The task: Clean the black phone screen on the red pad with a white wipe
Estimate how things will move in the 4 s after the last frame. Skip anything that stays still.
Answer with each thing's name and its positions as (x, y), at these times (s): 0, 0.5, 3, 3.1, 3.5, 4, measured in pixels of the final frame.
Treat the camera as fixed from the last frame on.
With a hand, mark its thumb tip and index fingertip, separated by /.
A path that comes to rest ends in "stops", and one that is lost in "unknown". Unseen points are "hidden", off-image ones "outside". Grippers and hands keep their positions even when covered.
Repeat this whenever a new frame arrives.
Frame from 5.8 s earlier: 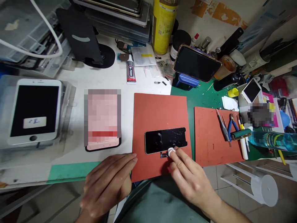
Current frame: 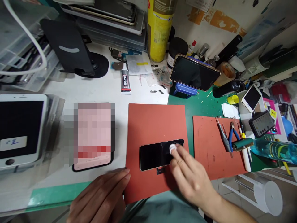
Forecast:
white cleaning wipe: (172, 148) (173, 145) (170, 144) (156, 151) (153, 164) (157, 160)
right hand: (172, 166)/(168, 162) (172, 167)/(168, 163) (167, 164)/(162, 160) (164, 172)/(159, 168) (162, 181)/(158, 177) (163, 182)/(158, 179)

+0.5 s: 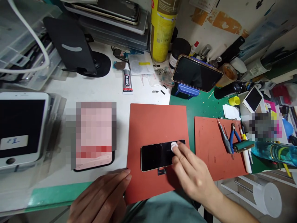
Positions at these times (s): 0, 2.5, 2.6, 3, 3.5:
white cleaning wipe: (174, 146) (172, 145) (157, 152) (154, 165) (158, 161)
left hand: (120, 190)/(133, 183) (114, 185)/(129, 184) unknown
right hand: (173, 168)/(169, 164) (168, 165)/(163, 161) (165, 173)/(160, 168) (163, 182)/(159, 178) (164, 183)/(159, 180)

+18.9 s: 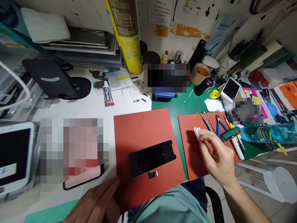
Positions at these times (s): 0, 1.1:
white cleaning wipe: (197, 132) (209, 148)
left hand: (106, 196)/(122, 184) (97, 153)/(53, 147)
right hand: (202, 143)/(198, 141) (213, 195)/(211, 185)

